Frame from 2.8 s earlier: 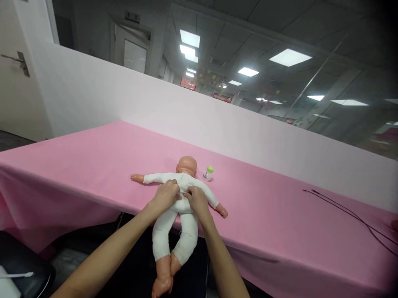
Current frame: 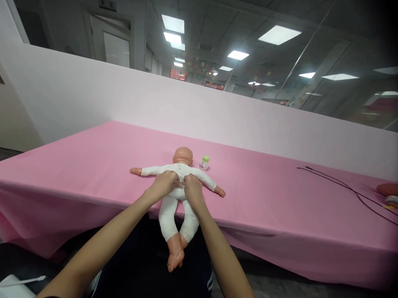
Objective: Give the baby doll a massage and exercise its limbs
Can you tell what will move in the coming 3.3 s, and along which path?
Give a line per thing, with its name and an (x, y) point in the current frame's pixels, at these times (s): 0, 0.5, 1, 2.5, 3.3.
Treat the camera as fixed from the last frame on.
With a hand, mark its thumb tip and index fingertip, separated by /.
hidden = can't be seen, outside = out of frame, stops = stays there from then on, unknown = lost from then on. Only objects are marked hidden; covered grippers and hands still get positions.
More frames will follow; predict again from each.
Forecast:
left hand: (178, 182)/(178, 185) (177, 189)/(177, 189) (179, 178)/(172, 185) (178, 186)/(178, 190) (177, 199)/(179, 201)
right hand: (188, 181)/(185, 184) (189, 187)/(185, 188) (190, 178)/(189, 180) (186, 189)/(186, 192) (187, 193)/(185, 197)

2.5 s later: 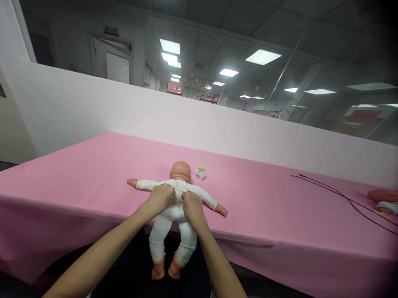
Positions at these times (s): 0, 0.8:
left hand: (174, 197)/(173, 200) (173, 209)/(174, 212)

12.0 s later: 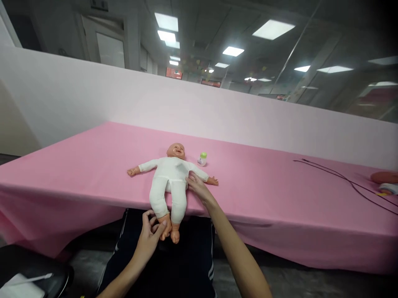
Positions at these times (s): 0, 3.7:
baby doll in white bodysuit: (171, 178) (177, 170)

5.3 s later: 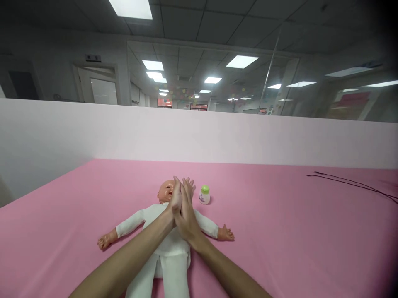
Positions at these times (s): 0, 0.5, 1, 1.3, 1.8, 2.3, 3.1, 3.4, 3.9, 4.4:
baby doll in white bodysuit: (167, 239) (168, 236) (172, 225) (172, 222) (172, 223) (172, 221) (171, 218) (169, 215) stops
left hand: (177, 177)/(189, 175) (165, 174)/(165, 175) unknown
right hand: (178, 196)/(183, 176) (183, 180)/(182, 178) (179, 177)/(175, 180) (177, 179)/(175, 179) (178, 180)/(177, 179) (178, 182)/(179, 179) (181, 180)/(178, 180) (182, 179)/(181, 179) (179, 188)/(181, 181) (180, 187)/(181, 181)

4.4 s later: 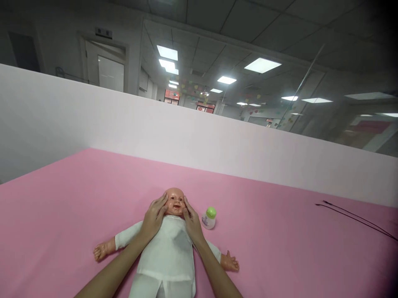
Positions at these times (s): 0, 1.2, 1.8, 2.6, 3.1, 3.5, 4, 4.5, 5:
baby doll in white bodysuit: (167, 252) (166, 264) (168, 268) (168, 268) (168, 268) (166, 265) (168, 271) stops
left hand: (167, 206)/(169, 195) (131, 229)/(135, 217) (198, 201)/(203, 207) (191, 214)/(205, 215) (153, 244)/(152, 226) (113, 243)/(116, 235) (153, 240)/(155, 229) (144, 235)/(144, 220) (116, 223)/(120, 222)
right hand: (182, 207)/(183, 196) (204, 239)/(204, 243) (210, 216)/(212, 203) (189, 239)/(193, 210) (214, 244)/(215, 231) (220, 258)/(229, 263) (193, 249)/(190, 241) (210, 237)/(205, 234) (220, 236)/(217, 228)

